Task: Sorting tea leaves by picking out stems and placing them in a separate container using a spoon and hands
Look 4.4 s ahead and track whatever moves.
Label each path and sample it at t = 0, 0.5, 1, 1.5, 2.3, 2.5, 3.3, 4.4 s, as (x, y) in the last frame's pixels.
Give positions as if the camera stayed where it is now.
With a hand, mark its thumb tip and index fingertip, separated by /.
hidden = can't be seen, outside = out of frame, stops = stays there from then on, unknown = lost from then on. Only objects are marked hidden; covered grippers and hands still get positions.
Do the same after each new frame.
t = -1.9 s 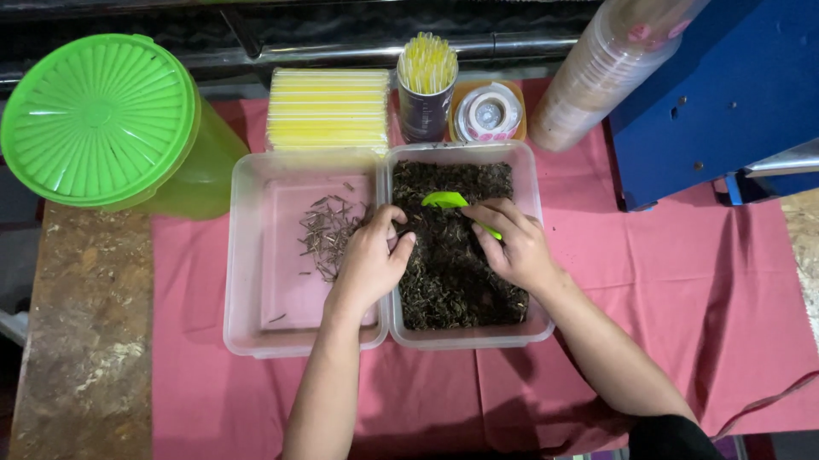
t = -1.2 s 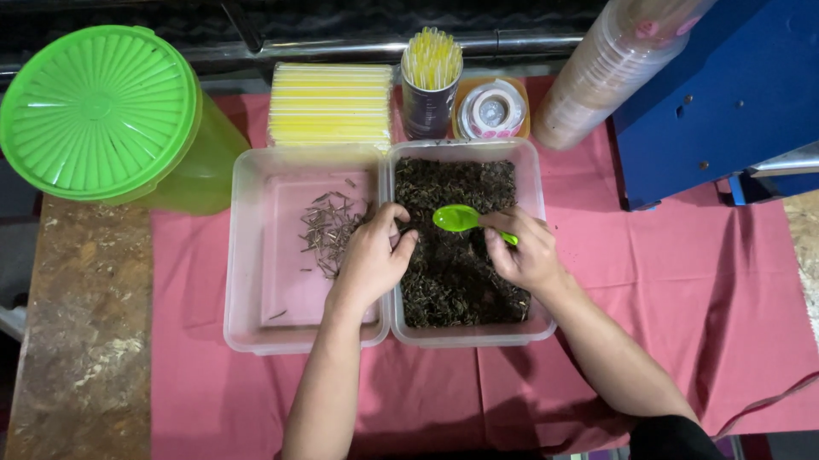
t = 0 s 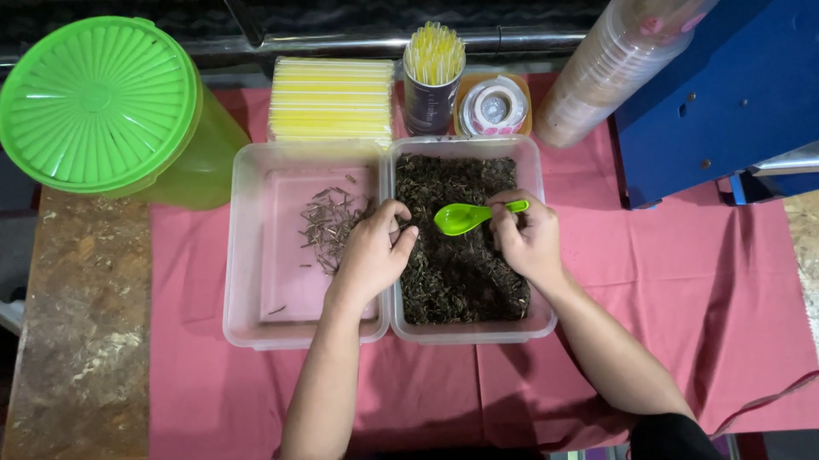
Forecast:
green plastic spoon: (471, 216) (473, 218) (465, 225) (464, 227) (477, 220) (481, 215) (475, 222) (496, 193)
left hand: (414, 233)/(409, 220) (412, 233)/(407, 220) (420, 244)/(421, 236) (420, 244)/(424, 237) (416, 241)/(418, 235) (416, 240)/(418, 234) (417, 237)/(417, 232) (359, 232)/(361, 236)
right hand: (501, 205)/(491, 204) (504, 207)/(493, 205) (494, 212)/(484, 211) (490, 214)/(481, 215) (506, 211)/(496, 212) (514, 209)/(503, 209) (503, 218)/(496, 217) (529, 204)/(516, 197)

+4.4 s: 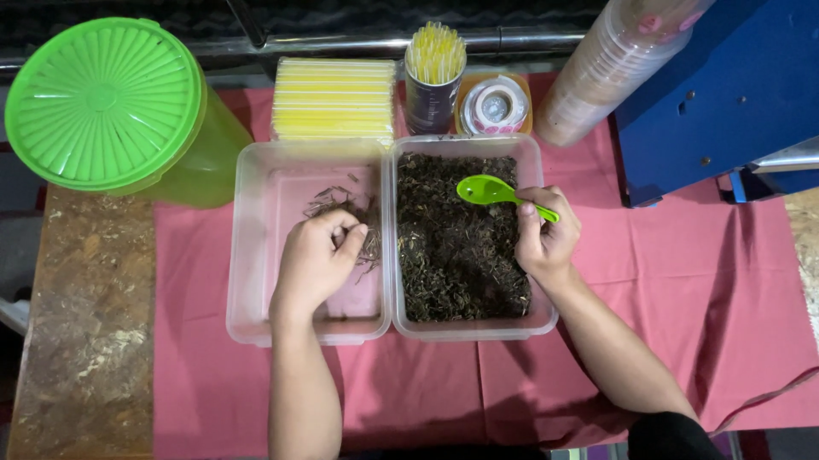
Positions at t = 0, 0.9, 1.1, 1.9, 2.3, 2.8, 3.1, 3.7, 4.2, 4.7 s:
green plastic spoon: (496, 192) (479, 221) (477, 221) (479, 224) (477, 231) (480, 219) (477, 223) (470, 226) (490, 197) (483, 196)
left hand: (361, 230)/(363, 234) (422, 249)/(411, 252) (424, 248)/(412, 254) (425, 247)/(414, 252) (424, 248)/(412, 253) (424, 246)/(415, 251) (416, 243)/(417, 223) (423, 245)/(428, 239) (418, 237)/(421, 240) (413, 234)/(414, 243)
right hand: (530, 201)/(517, 195) (496, 225)/(490, 222) (495, 228)/(487, 225) (491, 239)/(490, 235) (494, 229)/(489, 230) (505, 207)/(497, 208) (506, 207)/(495, 210) (499, 211)/(487, 213) (507, 213)/(498, 207) (513, 221)/(499, 210)

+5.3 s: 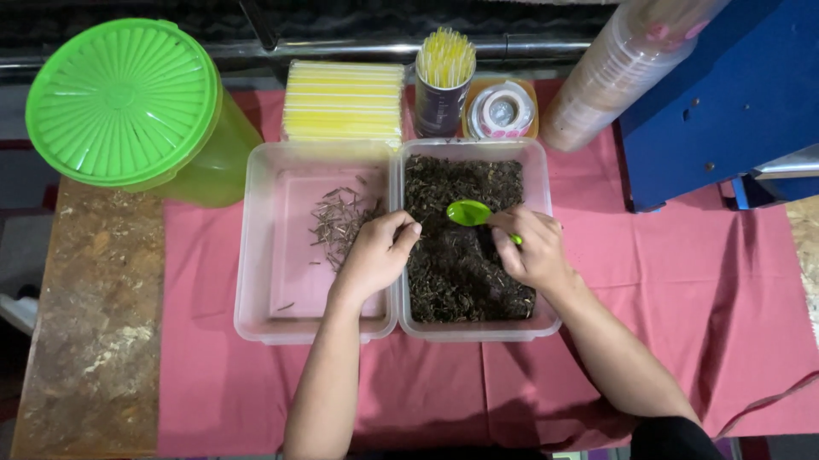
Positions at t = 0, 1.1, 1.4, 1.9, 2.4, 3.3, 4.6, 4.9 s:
green plastic spoon: (475, 213) (480, 218) (479, 195) (497, 180) (509, 188) (471, 192) (493, 179) (473, 195)
left hand: (415, 229)/(416, 240) (413, 224)/(417, 241) (416, 230)/(419, 241) (418, 231)/(419, 244) (395, 246)/(397, 245) (424, 245)/(411, 254) stops
right hand: (496, 229)/(490, 223) (504, 242)/(496, 234) (491, 219)/(487, 208) (512, 201)/(504, 191) (534, 205)/(521, 194) (484, 217)/(474, 201) (503, 201)/(497, 184) (488, 219)/(480, 205)

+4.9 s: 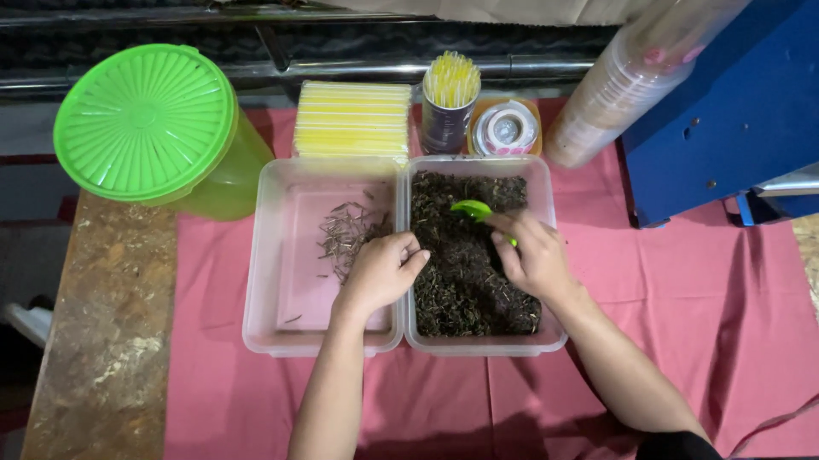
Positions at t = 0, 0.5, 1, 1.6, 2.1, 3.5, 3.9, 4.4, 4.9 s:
green plastic spoon: (477, 210) (507, 198) (491, 213) (486, 211) (482, 217) (506, 217) (493, 225) (499, 230) (498, 236)
right hand: (493, 233)/(485, 220) (531, 212)/(519, 201) (500, 223)/(495, 217) (506, 232)/(496, 221) (504, 226)/(493, 217) (534, 211)/(522, 212) (531, 222)/(514, 222) stops

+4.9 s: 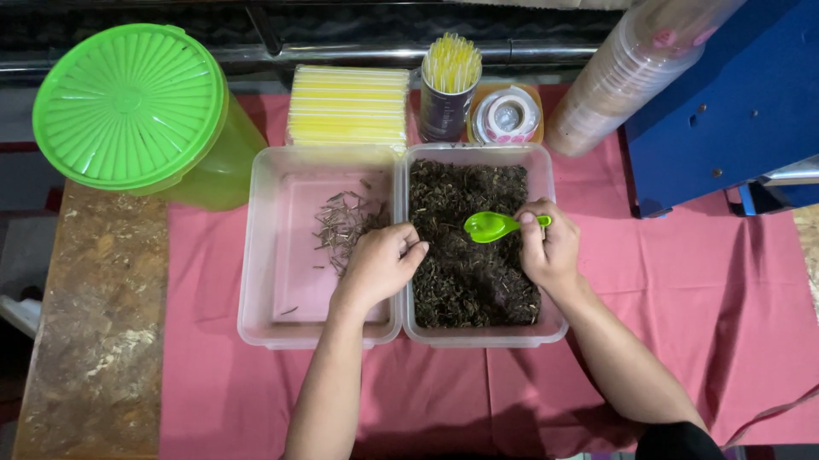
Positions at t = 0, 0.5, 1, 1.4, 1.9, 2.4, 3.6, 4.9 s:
green plastic spoon: (499, 226) (503, 224) (501, 225) (501, 224) (483, 237) (483, 242) (509, 193) (494, 236)
thin brown tea stem: hidden (479, 227) (477, 228) (473, 227) (455, 246) (451, 250) hidden hidden
left hand: (425, 247)/(416, 256) (425, 248)/(415, 256) (426, 248)/(417, 255) (425, 247)/(416, 254) (448, 248)/(442, 241) (450, 253)/(446, 250) (377, 245)/(373, 254) (427, 249)/(413, 256)
right hand: (529, 211)/(516, 218) (534, 207)/(521, 214) (528, 210)/(517, 217) (537, 205)/(522, 213) (517, 225)/(504, 232) (516, 228)/(504, 238) (528, 212)/(523, 202) (505, 222)/(503, 212)

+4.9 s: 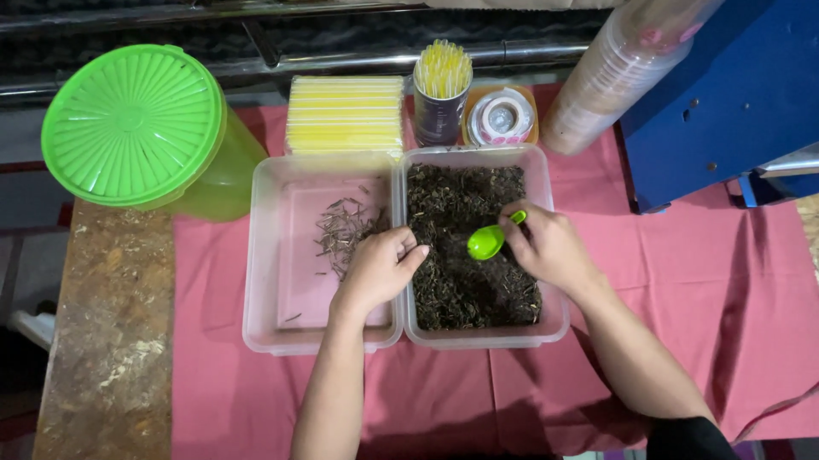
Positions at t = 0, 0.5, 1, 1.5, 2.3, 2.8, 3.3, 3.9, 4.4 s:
green plastic spoon: (491, 238) (512, 208) (477, 235) (450, 225) (524, 194) (478, 206) (473, 170) (471, 170) (469, 215)
left hand: (425, 252)/(412, 260) (425, 249)/(412, 258) (415, 236)/(409, 256) stops
right hand: (502, 223)/(499, 213) (538, 207)/(527, 198) (484, 222)/(485, 217) (463, 215)/(460, 210) (548, 182)/(535, 178) (499, 206)/(482, 198) (485, 200)/(476, 180) (487, 189)/(486, 178) (480, 219)/(467, 212)

